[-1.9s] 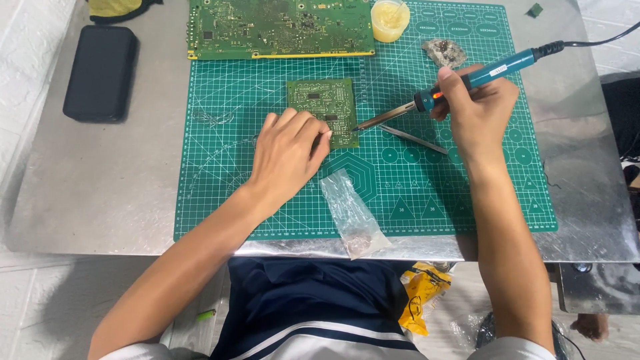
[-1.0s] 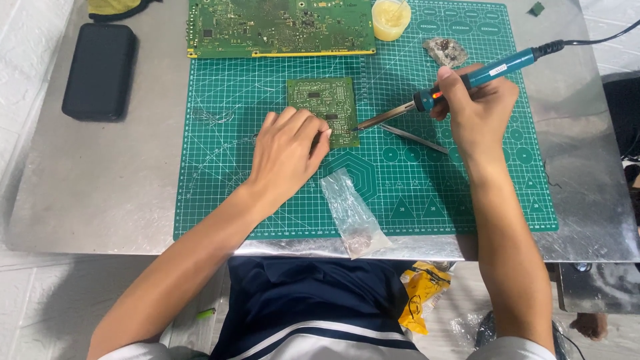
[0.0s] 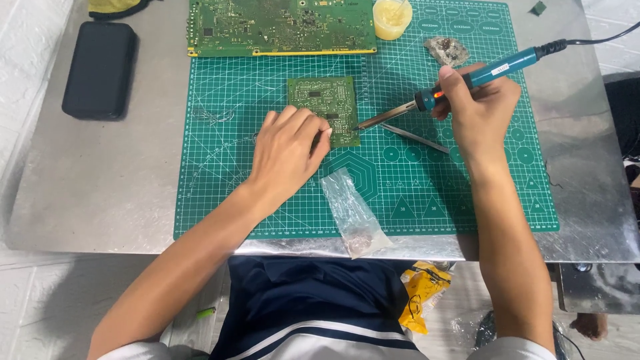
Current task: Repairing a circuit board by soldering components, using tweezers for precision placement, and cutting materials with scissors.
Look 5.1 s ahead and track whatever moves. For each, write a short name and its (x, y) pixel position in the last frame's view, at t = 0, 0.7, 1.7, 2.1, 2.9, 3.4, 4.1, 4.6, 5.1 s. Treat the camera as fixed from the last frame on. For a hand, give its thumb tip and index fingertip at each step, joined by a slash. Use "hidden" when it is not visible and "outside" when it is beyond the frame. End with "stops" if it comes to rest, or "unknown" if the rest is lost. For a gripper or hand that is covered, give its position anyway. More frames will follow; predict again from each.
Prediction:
teal soldering iron: (451, 88) (461, 84) (531, 51) (544, 59) (523, 61) (521, 61) (512, 57) stops
left hand: (327, 129)/(322, 133) (327, 131)/(322, 135) (326, 131)/(323, 133) (330, 137)/(327, 128) (316, 139)/(324, 133) stops
right hand: (444, 66)/(438, 90) (454, 63)/(446, 87) (563, 32)/(528, 48) (572, 34)/(562, 48) (523, 54)/(519, 73) (524, 52)/(519, 75) (466, 67)/(453, 72) (346, 161)/(337, 84) (346, 160)/(339, 89)

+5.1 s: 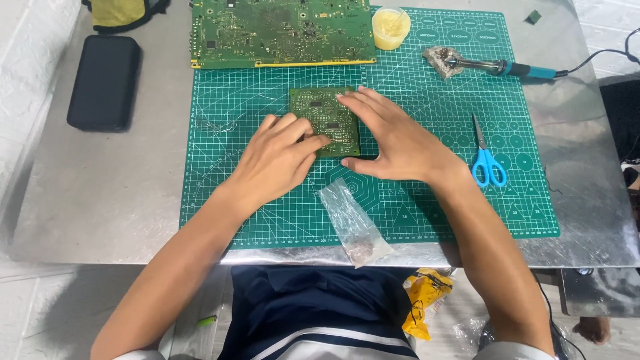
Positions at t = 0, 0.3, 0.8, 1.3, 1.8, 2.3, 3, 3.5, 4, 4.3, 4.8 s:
left hand: (314, 149)/(321, 147) (312, 150)/(317, 148) (305, 147)/(314, 146) (302, 150)/(312, 146) (301, 148)/(310, 143) (325, 147)/(323, 144) (326, 145)/(325, 142) (322, 144)/(319, 137) (307, 144)/(305, 140) (299, 150)/(310, 142) (303, 151)/(313, 149)
right hand: (348, 169)/(341, 100) (344, 167)/(338, 99) (346, 165)/(339, 98) (346, 168)/(339, 93) (394, 159)/(392, 98) (337, 152)/(341, 139) (347, 158)/(342, 135) (347, 155)/(345, 141) (347, 154)/(344, 140) (353, 155)/(350, 138) (486, 173)/(487, 154)

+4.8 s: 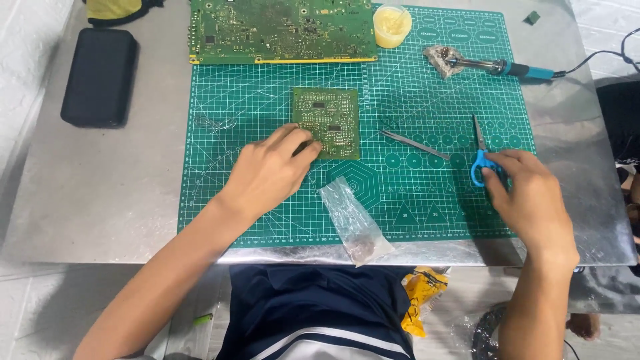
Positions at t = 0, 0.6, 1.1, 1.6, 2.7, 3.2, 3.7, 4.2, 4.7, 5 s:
blue-handled scissors: (483, 154) (487, 177) (387, 204) (353, 184) (346, 189) (349, 194) (347, 193) (363, 179) (367, 196) (478, 181)
small clear plastic bag: (354, 222) (354, 222) (354, 222) (354, 222) (354, 222) (354, 222) (354, 222) (354, 222) (349, 215) (460, 186)
left hand: (305, 149)/(314, 147) (307, 149)/(313, 140) (312, 145)/(310, 145) (310, 147)/(306, 150) stops
right hand: (486, 172)/(487, 154) (494, 199)/(496, 184) (403, 234)/(387, 200) (366, 208)/(357, 187) (360, 211)/(349, 191) (356, 219)/(348, 192) (350, 216)/(346, 194) (362, 204)/(361, 182) (364, 220)/(364, 190) (477, 193)/(484, 172)

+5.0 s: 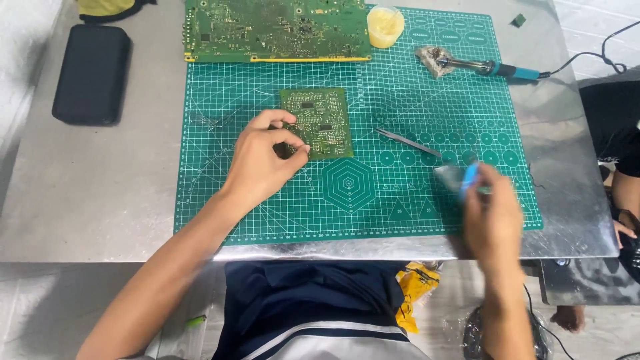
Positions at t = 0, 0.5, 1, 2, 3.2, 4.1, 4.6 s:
small green circuit board: (315, 123) (318, 123) (317, 121) (318, 123) (326, 129) (338, 118) (348, 126)
blue-handled scissors: (470, 175) (418, 190) (360, 186) (358, 185) (342, 205) (389, 141) (398, 139)
small clear plastic bag: (453, 180) (534, 178) stops
left hand: (306, 150)/(304, 150) (304, 153)/(304, 150) (302, 151)/(302, 148) (306, 147)/(300, 151) (308, 155)/(308, 150) (310, 160)/(308, 157) (338, 184)/(333, 174)
right hand: (469, 187)/(476, 167) (397, 211)/(412, 184) (357, 208)/(359, 187) (358, 213)/(359, 187) (343, 229)/(342, 207) (371, 167)/(379, 143) (377, 164)/(392, 137)

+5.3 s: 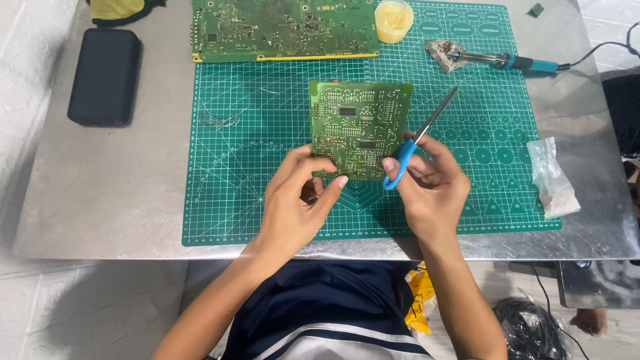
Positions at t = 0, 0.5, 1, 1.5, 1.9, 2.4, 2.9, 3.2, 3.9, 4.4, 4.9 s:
small green circuit board: (359, 130) (360, 132) (358, 134) (353, 137) (351, 136) (345, 131) (346, 131) (346, 131) (312, 126) (322, 135) (324, 143)
blue-handled scissors: (412, 143) (411, 145) (410, 146) (406, 147) (433, 166) (354, 223) (354, 220) (353, 219) (451, 202) (458, 201) (453, 197)
left hand: (339, 180)/(331, 175) (339, 176)/(335, 176) (337, 175)/(336, 177) (333, 181)/(332, 179) (326, 180)/(327, 178) (330, 180)/(327, 176) (330, 179)/(327, 175) (330, 181)/(327, 176) (299, 152)/(308, 138) (305, 173)/(307, 143) (325, 178)/(310, 121)
right hand: (386, 164)/(408, 136) (386, 165)/(408, 139) (385, 165)/(405, 139) (382, 167)/(402, 139) (403, 181)/(427, 155) (353, 249)/(354, 219) (352, 244)/(353, 214) (352, 244)/(353, 214) (453, 228)/(452, 191) (473, 227)/(458, 197) (429, 138)/(428, 129)

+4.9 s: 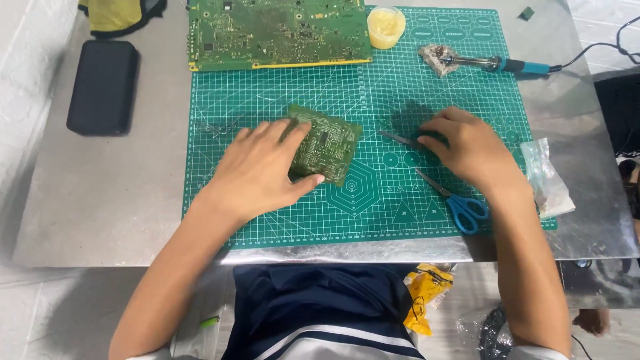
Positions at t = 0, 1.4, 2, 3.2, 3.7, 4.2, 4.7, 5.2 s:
metal tweezers: (411, 143) (371, 143) (372, 151) (374, 151) (375, 147) (374, 148) (372, 148) (369, 155)
left hand: (321, 179)/(305, 124) (334, 194)/(335, 136) (335, 194)/(334, 139) (336, 192)/(336, 145) stops
right hand: (424, 139)/(422, 130) (367, 141)/(361, 144) (368, 147)/(364, 151) (370, 149)/(366, 148) (368, 145)/(373, 148) (365, 143)/(385, 159) (360, 146)/(370, 153) (367, 156)/(366, 163)

